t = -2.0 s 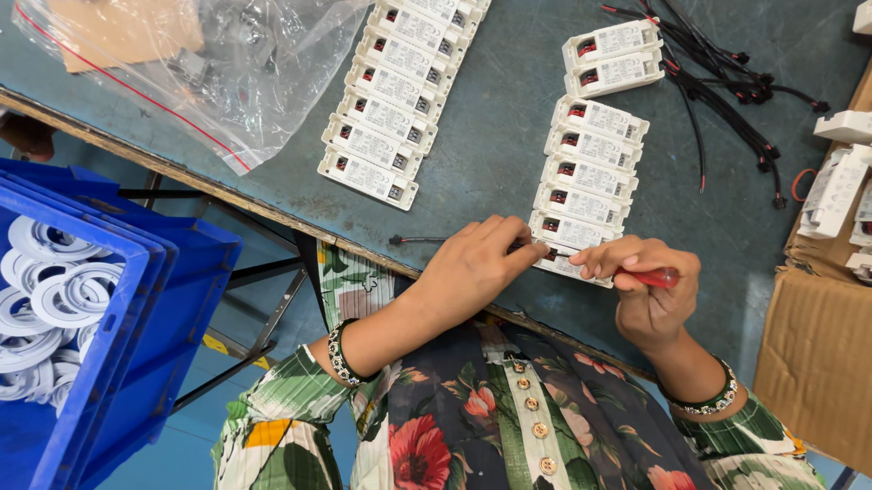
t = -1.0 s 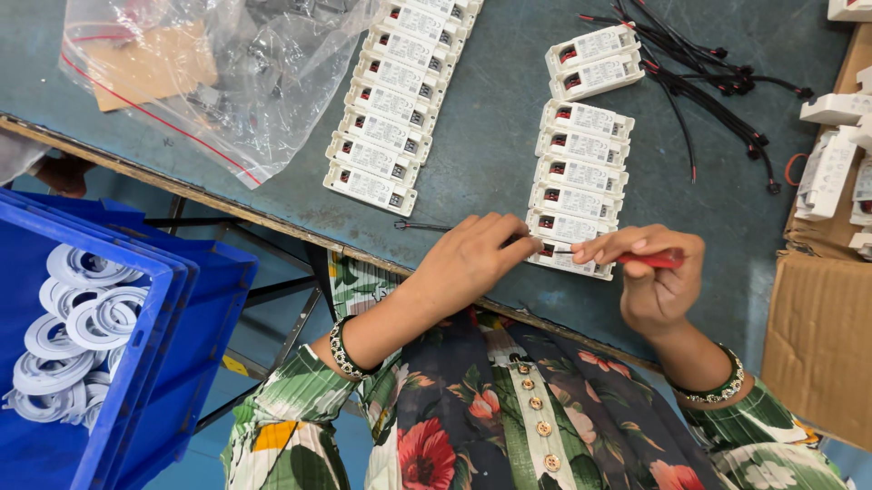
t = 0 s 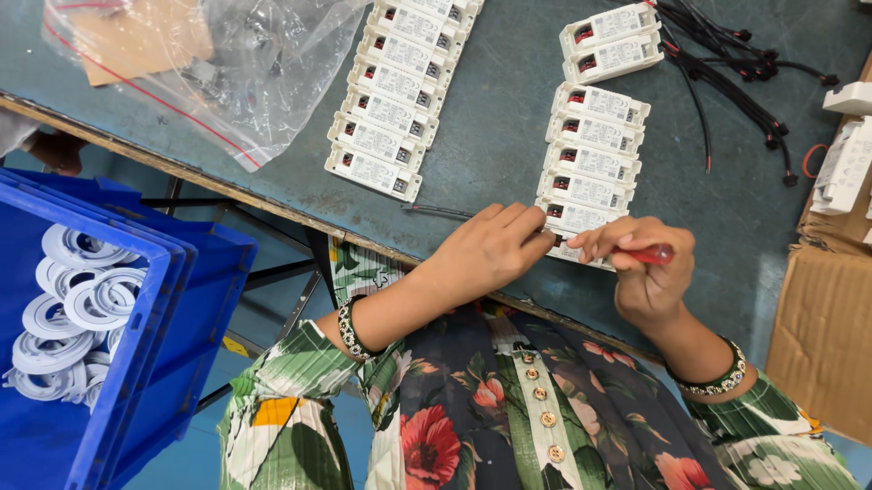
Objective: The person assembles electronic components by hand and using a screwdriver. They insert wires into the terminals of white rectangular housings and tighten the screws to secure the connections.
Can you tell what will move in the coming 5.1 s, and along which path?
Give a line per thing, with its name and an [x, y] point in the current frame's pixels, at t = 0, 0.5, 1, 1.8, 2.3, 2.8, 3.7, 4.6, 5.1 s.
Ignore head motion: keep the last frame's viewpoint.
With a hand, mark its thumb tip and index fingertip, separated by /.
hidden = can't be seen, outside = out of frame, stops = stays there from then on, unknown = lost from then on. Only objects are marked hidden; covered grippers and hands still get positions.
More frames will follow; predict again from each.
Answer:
red-handled screwdriver: [638, 252] [722, 221] [612, 267] [752, 165] [786, 137] [694, 212] [687, 217] [665, 210] [673, 212]
black wire with connector: [463, 215] [434, 208] [422, 217] [433, 210] [444, 232] [437, 221] stops
black wire with connector: [695, 99] [695, 99] [695, 99] [702, 95] [744, 109] [629, 197] [595, 199] [561, 252] [550, 215]
left hand: [530, 253]/[543, 238] [511, 243]/[527, 228] [499, 241]/[517, 230] [534, 248]/[543, 227] [560, 264]/[571, 237] [625, 208]/[638, 184] [609, 211]/[605, 196] [608, 197]/[604, 191] [588, 214]/[597, 213]
right hand: [619, 263]/[628, 238] [681, 220]/[694, 212] [573, 262]/[581, 234] [724, 158]/[726, 154] [753, 128]/[770, 135] [633, 191]/[640, 186] [627, 197]/[624, 192] [618, 196]/[619, 191] [623, 192]/[623, 189]

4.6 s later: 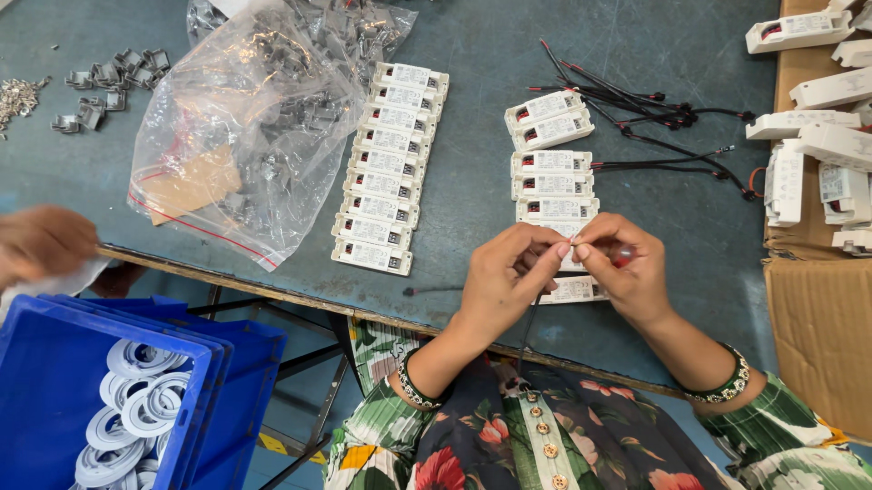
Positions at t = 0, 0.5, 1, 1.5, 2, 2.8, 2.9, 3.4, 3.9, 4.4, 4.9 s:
red-handled screwdriver: [623, 253] [631, 254] hidden hidden hidden hidden [593, 259] [614, 262] [648, 245] [589, 271] [584, 280]
black wire with connector: [535, 302] [524, 272] [546, 261] [558, 253] [465, 259] [480, 256] [479, 254] [508, 251] [433, 262] [430, 281] [422, 294]
left hand: [563, 251]/[561, 246] [553, 267]/[564, 265] [559, 280]/[553, 275] [567, 290]/[569, 275] [561, 287]/[558, 277] [511, 248]/[506, 240] [512, 241]/[507, 233] [543, 242]/[539, 236] [526, 269]/[519, 267] [525, 282]/[517, 280] [520, 285]/[512, 283]
right hand: [580, 248]/[581, 244] [585, 244]/[586, 241] [606, 224]/[610, 226] [592, 226]/[605, 234] [593, 226]/[593, 221] [549, 249]/[550, 232] [548, 249]/[550, 231] [575, 240]/[583, 236] [667, 255]/[708, 225] [597, 288]/[630, 259] [590, 298]/[624, 274]

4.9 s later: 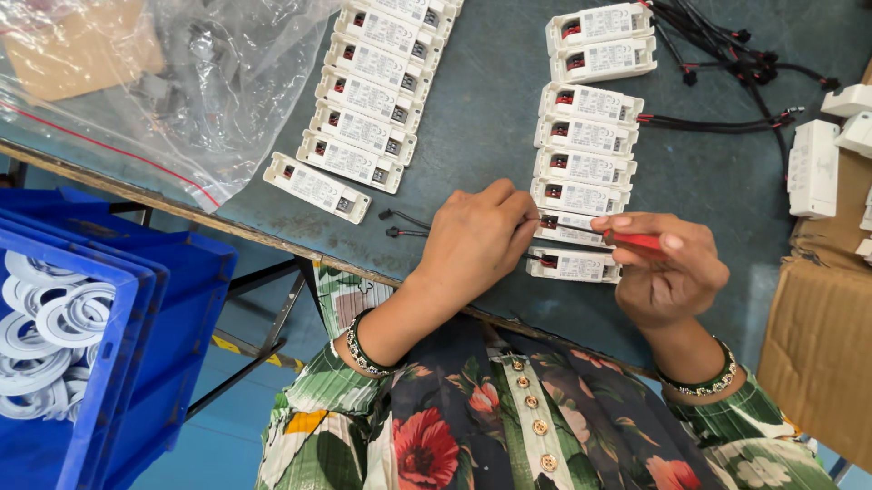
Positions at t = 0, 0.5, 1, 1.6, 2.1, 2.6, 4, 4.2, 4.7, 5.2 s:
red-handled screwdriver: [617, 237] [616, 235] [614, 237] [612, 248] [609, 249] [646, 216] [767, 214] [739, 210] [793, 206] [847, 203]
black wire with connector: [420, 225] [422, 220] [425, 219] [432, 215] [431, 212] [433, 207] [431, 214] stops
left hand: [534, 225]/[525, 222] [537, 223]/[527, 222] [539, 222]/[529, 221] [542, 222]/[531, 219] [543, 225]/[532, 219] [549, 227]/[543, 212] [547, 225]/[543, 218] [554, 225]/[549, 219] [556, 222]/[550, 219] [578, 250]/[571, 220]
right hand: [617, 257]/[670, 240] [617, 254]/[671, 233] [605, 252]/[660, 237] [602, 256]/[642, 245] [603, 254]/[637, 244] [659, 234]/[717, 216] [814, 198]/[754, 154] [757, 148]/[727, 112] outside [858, 155]/[847, 157]

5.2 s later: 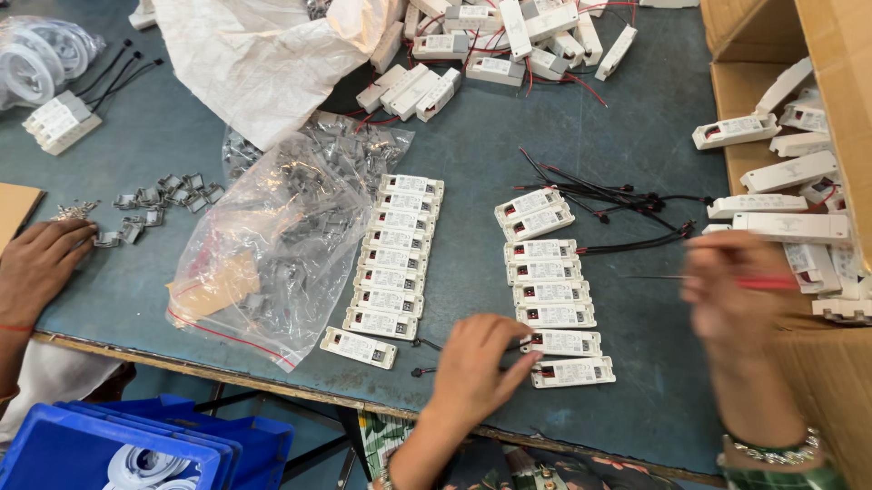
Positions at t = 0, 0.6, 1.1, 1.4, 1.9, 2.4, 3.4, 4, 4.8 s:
red-handled screwdriver: [722, 280] [715, 386] [612, 276] [577, 309] [570, 324] [568, 344] stops
black wire with connector: [437, 347] [470, 371] [476, 340] [427, 345] [431, 368] [434, 375] [430, 380] [433, 367] [438, 343]
left hand: [542, 352]/[527, 330] [530, 423]/[525, 394] [504, 330]/[500, 322] [516, 343]/[509, 334] [519, 341]/[514, 332] [514, 345]/[510, 340] [519, 349]/[514, 340] [523, 342]/[514, 340] [498, 351]/[517, 340]
right hand: [706, 250]/[704, 252] [698, 403]/[680, 383] [602, 279]/[631, 244] [567, 313]/[589, 278] [561, 328]/[582, 300] [550, 342]/[569, 327] [559, 341]/[584, 327] stops

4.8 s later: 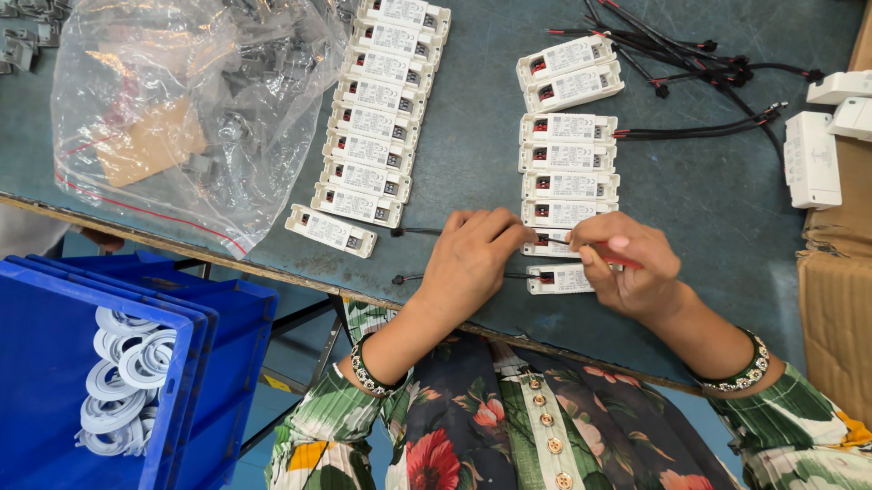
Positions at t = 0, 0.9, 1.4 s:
red-handled screwdriver: [599, 252] [664, 224] [816, 218]
black wire with connector: [435, 231] [429, 225] [515, 243]
left hand: [505, 247]/[529, 237] [515, 242]/[520, 227] [609, 169]/[611, 146]
right hand: [579, 246]/[615, 237] [653, 210]/[693, 173] [836, 197]/outside

